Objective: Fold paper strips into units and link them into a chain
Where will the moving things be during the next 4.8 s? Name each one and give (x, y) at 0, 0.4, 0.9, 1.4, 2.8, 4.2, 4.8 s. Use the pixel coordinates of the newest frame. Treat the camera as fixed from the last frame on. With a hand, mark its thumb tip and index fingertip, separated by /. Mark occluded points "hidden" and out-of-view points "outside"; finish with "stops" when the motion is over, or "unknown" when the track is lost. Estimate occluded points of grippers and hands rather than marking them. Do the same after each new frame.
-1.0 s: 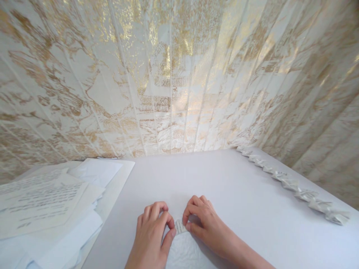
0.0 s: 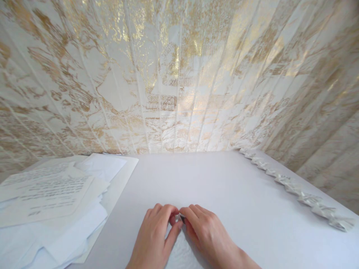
small folded paper strip: (179, 217) (182, 223) (182, 230) (183, 229) (183, 228) (183, 214) (179, 223)
left hand: (178, 220)/(179, 220) (174, 224)/(178, 226) (177, 229)/(178, 236) (178, 232)/(178, 236) (178, 223)/(178, 230) (185, 213)/(179, 217) (174, 220)/(179, 228)
right hand: (187, 220)/(182, 226) (186, 223)/(183, 226) (190, 231)/(184, 237) (188, 233)/(187, 239) (189, 223)/(189, 226) (184, 218)/(184, 222) (185, 223)/(187, 236)

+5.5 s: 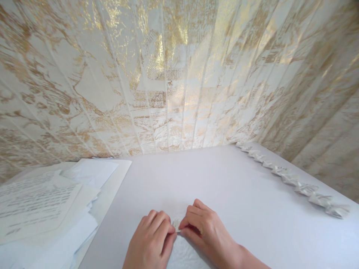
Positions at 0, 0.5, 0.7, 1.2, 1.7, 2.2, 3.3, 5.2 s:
small folded paper strip: (177, 227) (177, 229) (176, 228) (174, 224) (174, 221) (172, 222) (176, 225) (169, 223)
left hand: (169, 230)/(171, 240) (168, 229)/(172, 234) (167, 227)/(169, 236) (171, 226)/(171, 231) (170, 224)/(170, 227) (169, 224)/(170, 220) (171, 223)/(171, 230) unknown
right hand: (181, 228)/(183, 235) (183, 231)/(178, 230) (179, 229)/(177, 232) (179, 223)/(177, 223) (177, 220)/(174, 219) (178, 220)/(171, 215) (182, 221)/(179, 227) (185, 220)/(179, 229)

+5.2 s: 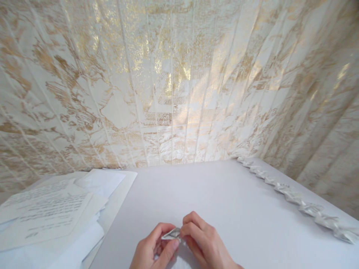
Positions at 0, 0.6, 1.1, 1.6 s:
right hand: (187, 233)/(181, 242) (182, 239)/(178, 249) (182, 239)/(176, 246) (184, 229)/(179, 233)

